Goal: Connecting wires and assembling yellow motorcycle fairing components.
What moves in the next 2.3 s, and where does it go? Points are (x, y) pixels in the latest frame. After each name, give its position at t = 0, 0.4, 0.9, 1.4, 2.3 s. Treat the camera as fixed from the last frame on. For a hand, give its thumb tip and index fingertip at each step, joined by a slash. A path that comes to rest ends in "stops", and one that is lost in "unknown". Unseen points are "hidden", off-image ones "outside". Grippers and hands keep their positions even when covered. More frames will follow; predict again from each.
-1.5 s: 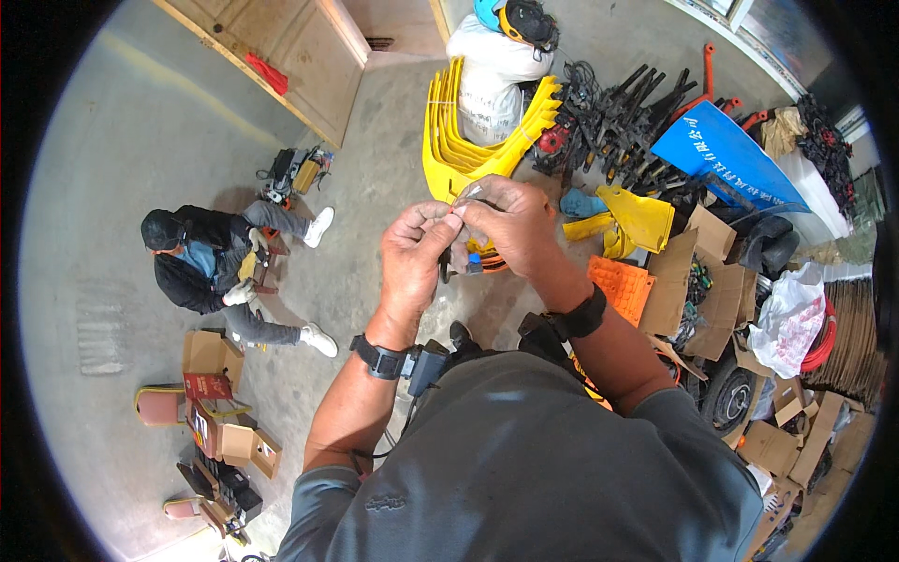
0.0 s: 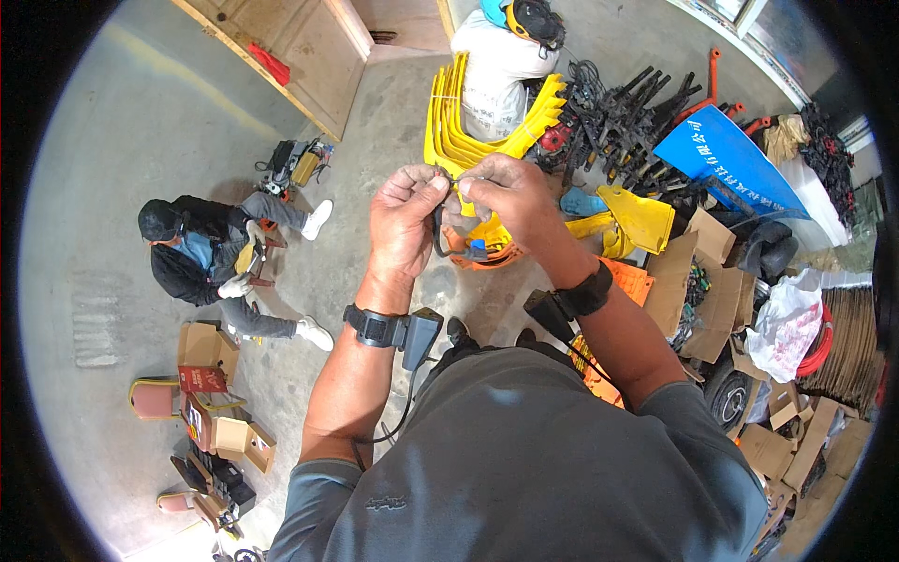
left hand: (437, 180)/(440, 176) (432, 171)/(436, 166) (420, 156)/(428, 160) (426, 181)/(423, 184) (436, 212)/(439, 205)
right hand: (468, 184)/(463, 186) (459, 174)/(449, 174) (450, 171)/(443, 174) (449, 179)/(443, 188) (452, 194)/(445, 191)

